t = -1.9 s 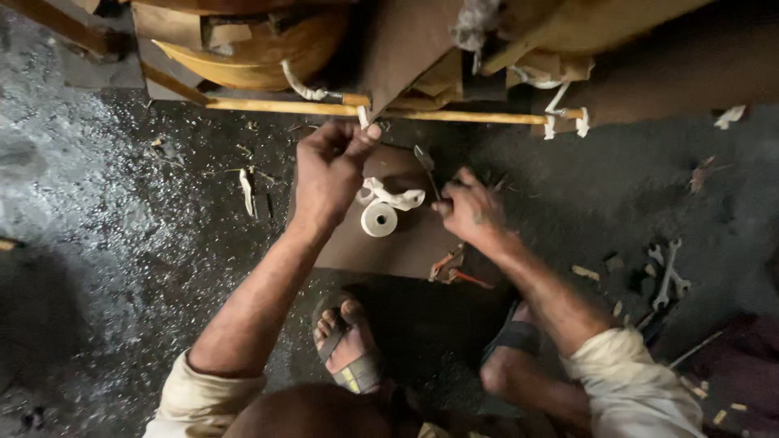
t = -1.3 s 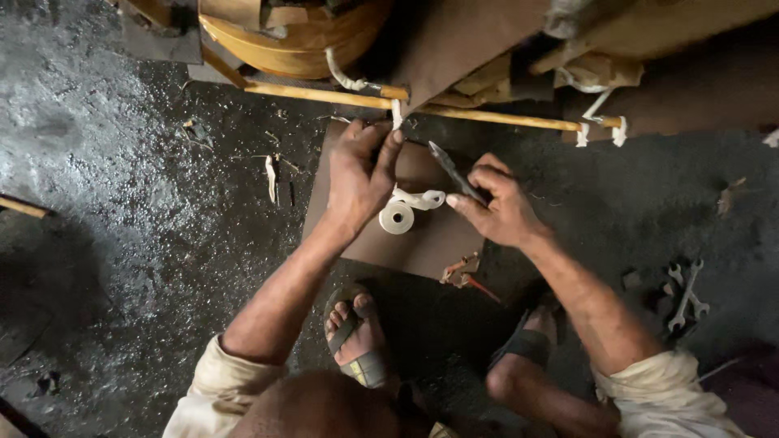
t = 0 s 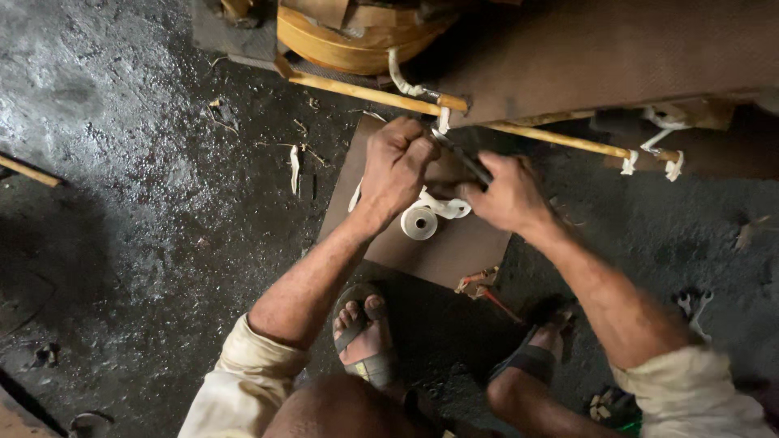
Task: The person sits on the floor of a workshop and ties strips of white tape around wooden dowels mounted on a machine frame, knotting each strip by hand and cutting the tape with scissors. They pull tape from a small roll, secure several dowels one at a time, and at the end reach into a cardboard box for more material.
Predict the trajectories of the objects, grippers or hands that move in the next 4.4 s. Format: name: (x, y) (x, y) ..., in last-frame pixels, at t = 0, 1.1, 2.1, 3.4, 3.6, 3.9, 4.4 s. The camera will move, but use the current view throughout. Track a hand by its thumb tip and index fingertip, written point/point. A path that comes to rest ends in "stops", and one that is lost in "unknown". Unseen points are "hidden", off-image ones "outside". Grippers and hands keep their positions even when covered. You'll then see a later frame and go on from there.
metal cutting pliers: (465, 159) hidden (511, 221) stops
loose length of white tape: (448, 207) (443, 166) (462, 126) (431, 134) (439, 142) (430, 141) (435, 133)
short white tape offcut: (436, 133) (330, 110) (330, 97) stops
left hand: (428, 142)/(428, 152) (369, 163)/(365, 111) (400, 82)/(402, 78) (437, 181)/(418, 191) (440, 195)/(439, 176) (426, 193)/(431, 188) (430, 180)/(443, 169)
right hand: (464, 190)/(479, 182) (458, 135)/(450, 127) (461, 148)/(461, 124) (426, 154)/(453, 108) (423, 175)/(467, 121) (405, 166)/(452, 110) (409, 226)/(414, 209)

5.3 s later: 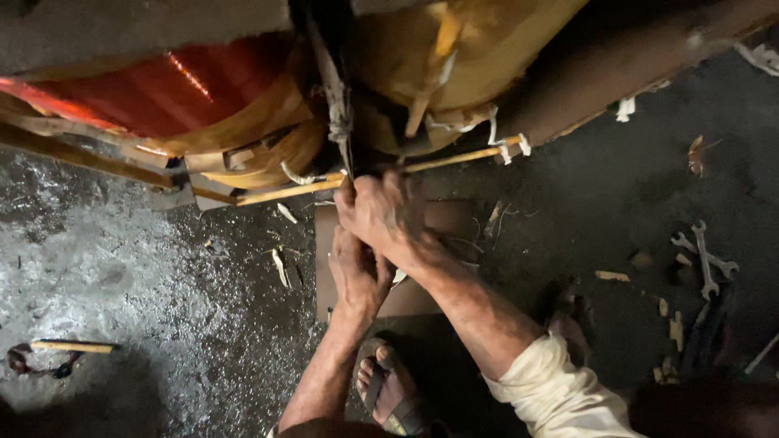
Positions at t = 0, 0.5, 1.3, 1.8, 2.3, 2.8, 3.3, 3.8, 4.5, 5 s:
loose length of white tape: (349, 170) (358, 197) (353, 197) (370, 192) (367, 189) (359, 190) (362, 190) (358, 192) (373, 188) (391, 189)
left hand: (383, 239)/(369, 230) (360, 215)/(361, 230) (358, 215)/(352, 204) (345, 219)/(339, 208) (332, 204)/(340, 206) (359, 202)/(370, 200) (358, 202)/(369, 196) (348, 213)/(365, 203) (326, 208)/(324, 212) (356, 241)/(355, 227)
right hand: (349, 183)/(367, 189) (371, 237)/(370, 226) (364, 197)/(374, 177) (399, 184)/(393, 183) (382, 217)/(379, 211) (365, 241)/(384, 222) (390, 211)/(377, 200) (366, 203)/(363, 191) (414, 187)/(406, 176) (435, 204)/(424, 202)

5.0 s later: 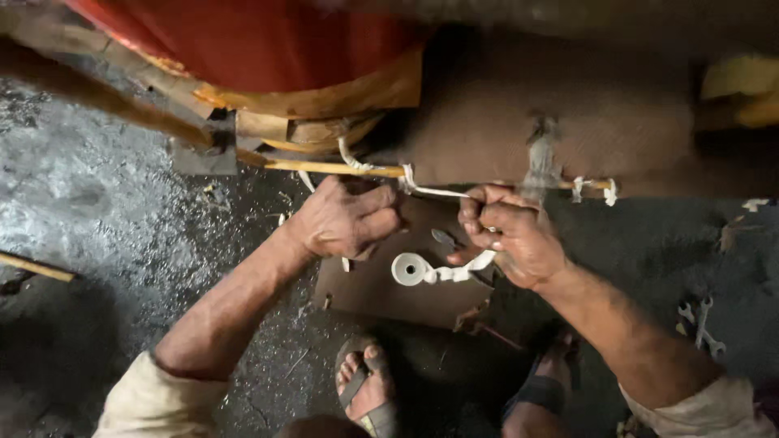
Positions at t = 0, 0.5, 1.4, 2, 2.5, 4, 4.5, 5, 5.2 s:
metal cutting pliers: (455, 247) (462, 254) (451, 223) (444, 215) (433, 229) (491, 279) stops
loose length of white tape: (438, 192) (407, 189) (399, 187) (403, 192) (396, 255) (488, 177) (499, 186) (521, 153) (528, 142)
left hand: (383, 237)/(388, 223) (406, 196)/(401, 202) (397, 194)/(401, 207) (401, 209)/(401, 196) (388, 232)/(389, 231) (455, 165)/(467, 175) (479, 211)/(478, 198) (469, 167)/(460, 117) (476, 168)/(467, 119)
right hand: (481, 223)/(471, 217) (463, 277)/(471, 258) (445, 242)/(457, 231) (436, 235)/(462, 222) (432, 247)/(454, 243) (476, 179)/(476, 176) (497, 218)/(531, 177) (536, 166)/(545, 160) (536, 164)/(547, 156)

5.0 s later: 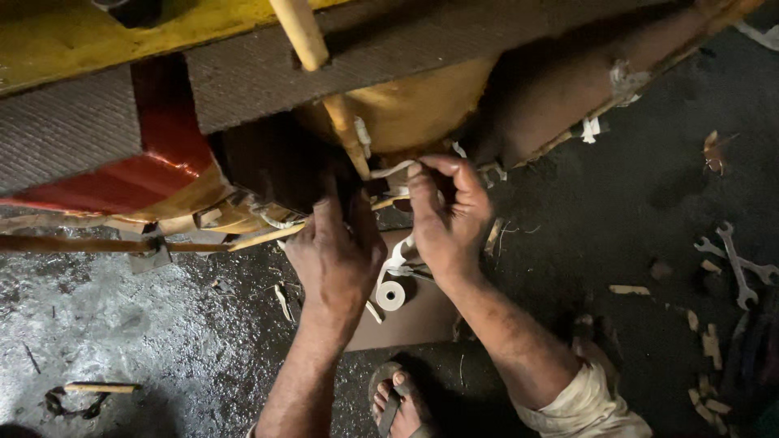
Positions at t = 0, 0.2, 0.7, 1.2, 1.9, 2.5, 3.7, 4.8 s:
loose length of white tape: (394, 169) (391, 160) (388, 174) (394, 190) (405, 208) (380, 217) (396, 212) (384, 195)
left hand: (357, 196)/(326, 165) (360, 194)/(330, 164) (367, 197)/(351, 180) (388, 214)/(364, 181) (384, 228)/(357, 215) (372, 274)/(376, 281) (428, 261)/(409, 253) (390, 218)/(387, 205)
right hand: (418, 173)/(421, 166) (413, 172)/(418, 163) (397, 179)/(390, 164) (394, 216)/(384, 172) (422, 229)/(427, 178) (406, 216)/(393, 221) (380, 182)/(384, 192) (409, 201)/(405, 179)

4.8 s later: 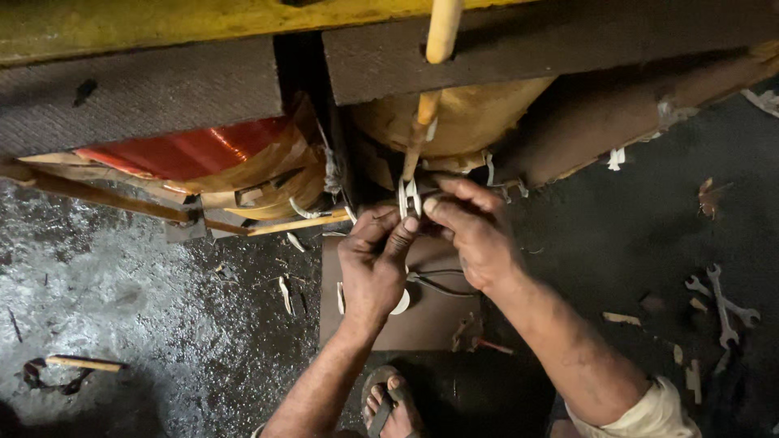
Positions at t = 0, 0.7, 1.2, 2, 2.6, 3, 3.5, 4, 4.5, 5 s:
loose length of white tape: (410, 201) (418, 198) (416, 201) (414, 206) (413, 203) (417, 210) (422, 201) (472, 276) (406, 264) (412, 198)
left hand: (416, 223)/(413, 210) (395, 226)/(383, 218) (394, 231)/(387, 248) (416, 225)/(422, 212) (406, 219)/(419, 211) (409, 233)/(425, 219) (387, 229)/(389, 234) (434, 270)/(414, 255) (402, 225)/(391, 217) (414, 207)/(419, 215)
right hand: (432, 209)/(429, 189) (452, 178)/(461, 181) (463, 240)/(452, 227) (425, 239)/(434, 221) (428, 221)/(429, 206) (430, 232)/(420, 205) (467, 185)/(457, 173) (493, 213)/(486, 223) (469, 278)/(459, 267) (442, 302)/(439, 281)

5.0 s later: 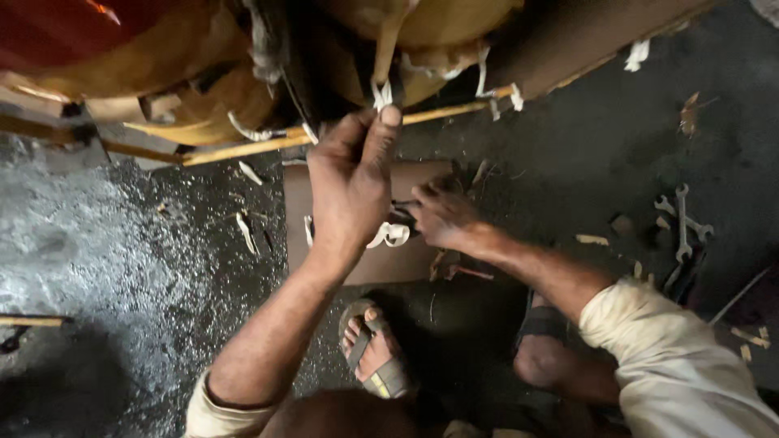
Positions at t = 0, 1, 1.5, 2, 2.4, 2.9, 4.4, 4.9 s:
metal cutting pliers: (408, 208) (437, 131) (430, 122) (434, 141) (396, 207) hidden hidden hidden
loose length of white tape: (385, 107) (392, 148) (386, 151) (384, 164) (406, 268) (421, 210) (512, 13) outside
left hand: (388, 119)/(394, 130) (388, 122)/(401, 142) (386, 124)/(396, 141) (379, 148)/(394, 170) (397, 322)/(403, 300) (368, 248)/(364, 248) (271, 110)/(313, 91) unknown
right hand: (417, 231)/(414, 209) (456, 158)/(474, 148) (455, 152)/(479, 136) (444, 168)/(455, 154) (410, 213)/(394, 169) (483, 207)/(473, 176) (530, 62)/outside outside

